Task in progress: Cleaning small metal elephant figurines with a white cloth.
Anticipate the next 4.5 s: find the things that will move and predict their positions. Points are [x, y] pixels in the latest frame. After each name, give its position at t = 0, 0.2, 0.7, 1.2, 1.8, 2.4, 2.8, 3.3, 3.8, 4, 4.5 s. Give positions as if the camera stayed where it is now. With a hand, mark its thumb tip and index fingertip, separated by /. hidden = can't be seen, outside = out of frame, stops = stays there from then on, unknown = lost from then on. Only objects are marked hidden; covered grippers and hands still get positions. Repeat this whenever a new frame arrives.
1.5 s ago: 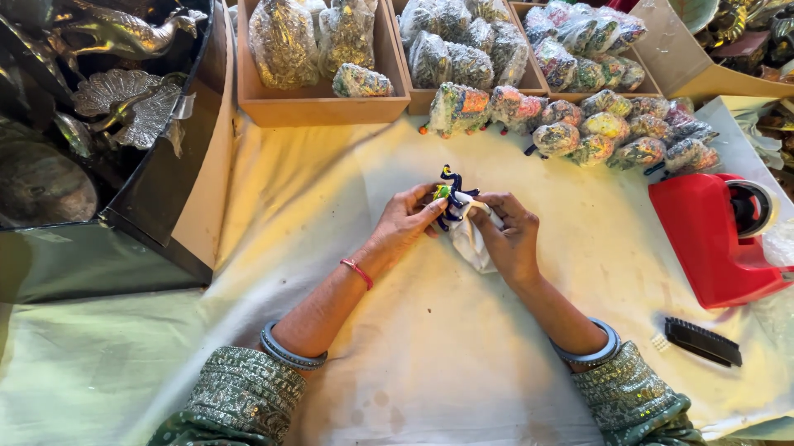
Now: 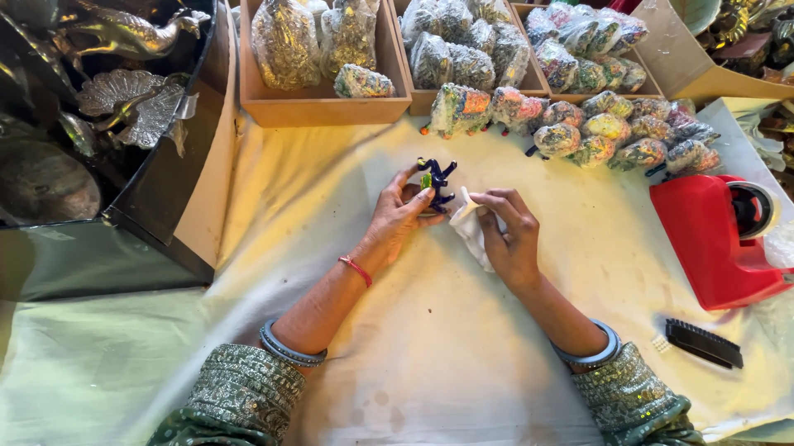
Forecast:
small painted dark blue and green animal figurine: [433, 185] [434, 185] [436, 182] [431, 185] [438, 191] [433, 183] [444, 197] [439, 201] [435, 190] [433, 190] [436, 197]
white cleaning cloth: [469, 225] [459, 229] [454, 228] [447, 229] [455, 225] [452, 228] [456, 230] [464, 222] [460, 226] [472, 224] [461, 216]
left hand: [432, 189]/[431, 168] [436, 192]/[431, 174] [435, 190]/[436, 180] [436, 191]/[434, 185] [428, 186]/[424, 177] [431, 185]/[424, 172] [443, 209]/[442, 187] [429, 211]/[442, 188] [434, 208]/[431, 165] [428, 207]/[424, 157] [433, 211]/[433, 166]
right hand: [488, 212]/[475, 194] [472, 216]/[463, 200] [468, 215]/[465, 198] [460, 226]/[445, 209] [468, 214]/[462, 200] [464, 220]/[456, 204] [466, 216]/[461, 199] [465, 212]/[466, 190] [467, 219]/[466, 200] [487, 209]/[485, 190] [456, 216]/[456, 187]

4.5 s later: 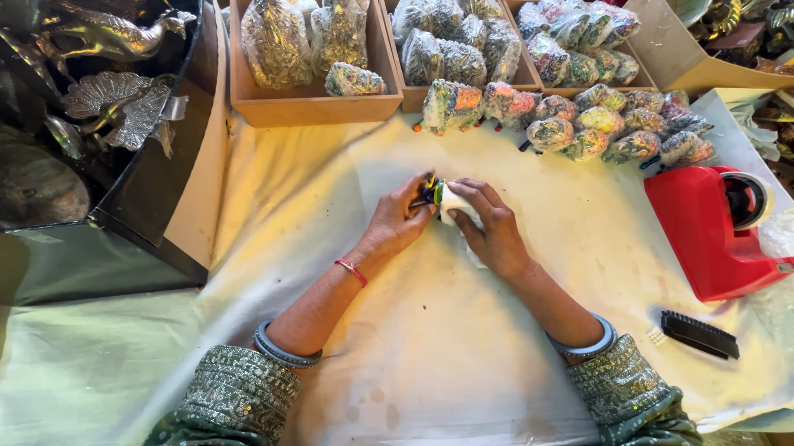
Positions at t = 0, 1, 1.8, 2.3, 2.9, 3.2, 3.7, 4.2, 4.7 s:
white cleaning cloth: [458, 213] hidden [474, 216] [475, 228] [455, 212] [461, 220] [464, 224] [460, 227] [454, 230]
left hand: [430, 208]/[429, 163] [433, 208]/[432, 201] [434, 210]/[429, 207] [435, 216]/[443, 196] [440, 212]/[444, 189] [444, 215]/[441, 192] [444, 215]/[441, 194] [440, 219]/[444, 196] [435, 208]/[436, 191]
right hand: [452, 213]/[452, 185] [465, 222]/[443, 208] [491, 198]/[480, 180] [481, 202]/[466, 186] [469, 218]/[455, 203] [473, 214]/[461, 202] [469, 214]/[463, 202] [465, 215]/[461, 198] [461, 221]/[450, 204]

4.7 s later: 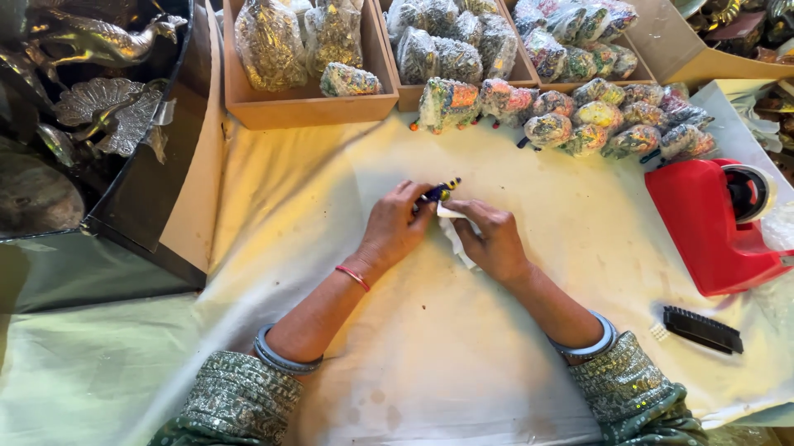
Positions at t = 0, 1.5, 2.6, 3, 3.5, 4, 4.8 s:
small painted dark blue and green animal figurine: [434, 195] [442, 199] [438, 212] [443, 214] [430, 203] [446, 196] [451, 205]
white cleaning cloth: [452, 229] [462, 223] [468, 235] [473, 240] [467, 232] [474, 222] [480, 240]
left hand: [433, 207]/[433, 190] [438, 212]/[438, 196] [427, 200]/[433, 193] [436, 203]/[438, 181] [421, 193]/[426, 176] [431, 197]/[439, 191] [445, 210]/[450, 195]
right hand: [459, 220]/[448, 203] [463, 208]/[478, 198] [459, 212]/[456, 197] [461, 209]/[461, 199] [459, 210]/[458, 202] [452, 210]/[462, 184] [473, 214]/[462, 202]

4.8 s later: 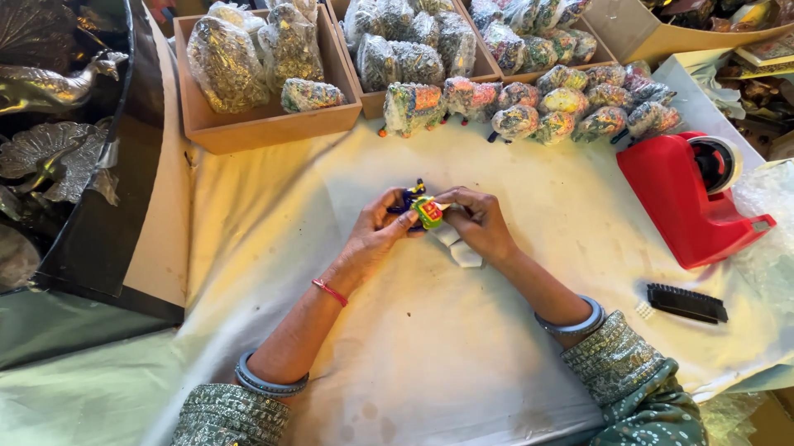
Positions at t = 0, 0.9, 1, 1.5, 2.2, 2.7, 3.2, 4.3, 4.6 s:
small painted dark blue and green animal figurine: [423, 209] [416, 206] [419, 204] [408, 197] [404, 202] [406, 212] [408, 216] [401, 206] [386, 197]
white cleaning cloth: [457, 240] [440, 224] [440, 222] [430, 217] [423, 217] [436, 223] [435, 228] [420, 210] [424, 215]
left hand: [417, 215]/[422, 199] [404, 206]/[406, 185] [405, 202]/[403, 184] [420, 218]/[414, 186] [400, 216]/[415, 188] [413, 223]/[404, 196] [417, 229]/[403, 208] [411, 218]/[398, 197] [396, 205]/[390, 193]
right hand: [447, 215]/[435, 205] [419, 227]/[422, 191] [421, 224]/[426, 189] [420, 227]/[418, 189] [432, 223]/[417, 199] [443, 210]/[438, 196] [435, 210]/[431, 200] [434, 215]/[417, 188] [440, 213]/[418, 194]

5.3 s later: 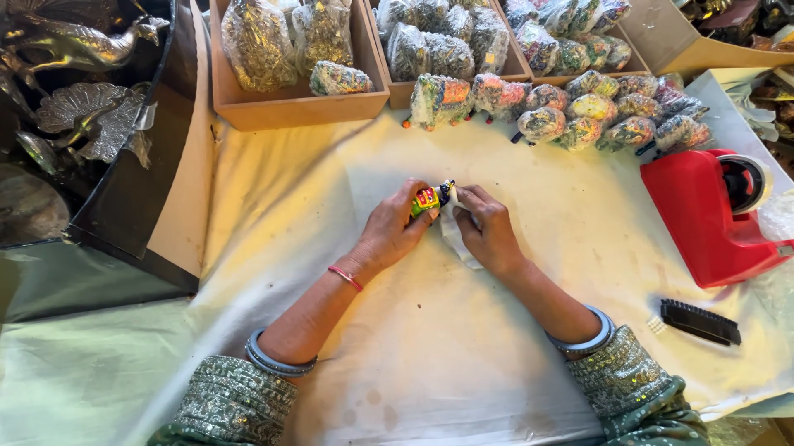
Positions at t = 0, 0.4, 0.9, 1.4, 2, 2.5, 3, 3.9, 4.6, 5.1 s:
white cleaning cloth: [454, 228] [463, 214] [466, 235] [451, 223] [445, 206] [444, 205] [442, 206] [471, 224] [442, 201] [435, 214]
left hand: [438, 212]/[427, 189] [429, 209]/[420, 185] [437, 221]/[435, 196] [429, 211]/[425, 189] [421, 208]/[413, 180] [423, 216]/[417, 174] [424, 228]/[429, 175] [423, 214]/[427, 181] [412, 201]/[422, 180] [413, 200]/[417, 187]
right hand: [458, 211]/[453, 191] [485, 199]/[468, 175] [462, 212]/[452, 190] [455, 213]/[453, 188] [458, 209]/[446, 180] [461, 219]/[441, 198] [450, 220]/[435, 188] [456, 206]/[451, 188] [459, 216]/[433, 198] [455, 238]/[436, 234]

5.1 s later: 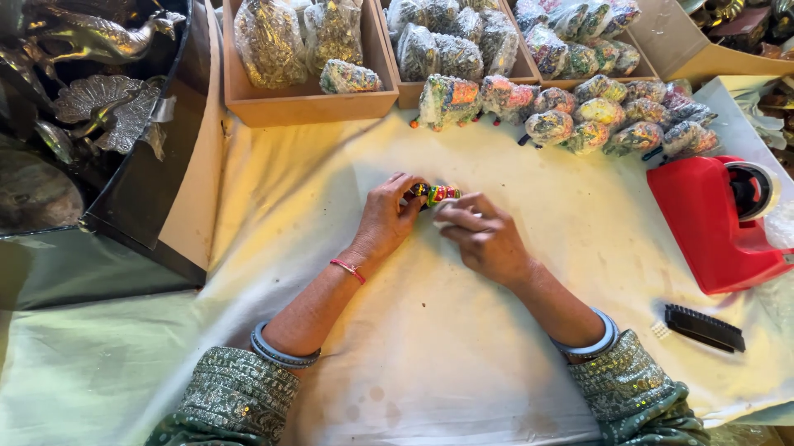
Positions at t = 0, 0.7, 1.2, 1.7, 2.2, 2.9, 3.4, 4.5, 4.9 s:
small painted dark blue and green animal figurine: [437, 195] [434, 196] [434, 198] [445, 207] [433, 202] [448, 214] [437, 203] [419, 169] [433, 178]
white cleaning cloth: [443, 213] [460, 193] [459, 209] [474, 220] [447, 218] [478, 237] [460, 207] stops
left hand: [421, 199]/[425, 186] [422, 200]/[424, 185] [422, 199]/[427, 186] [423, 207]/[432, 195] [421, 207]/[432, 195] [424, 211]/[439, 199] [421, 204]/[433, 193] [403, 175]/[403, 176] [416, 182]/[417, 182]
right hand: [462, 238]/[443, 233] [470, 212]/[449, 194] [467, 206]/[451, 192] [477, 202]/[464, 183] [460, 228]/[441, 214] [471, 210]/[454, 200] [477, 213]/[455, 196] [469, 209]/[451, 180] [469, 201]/[466, 168]

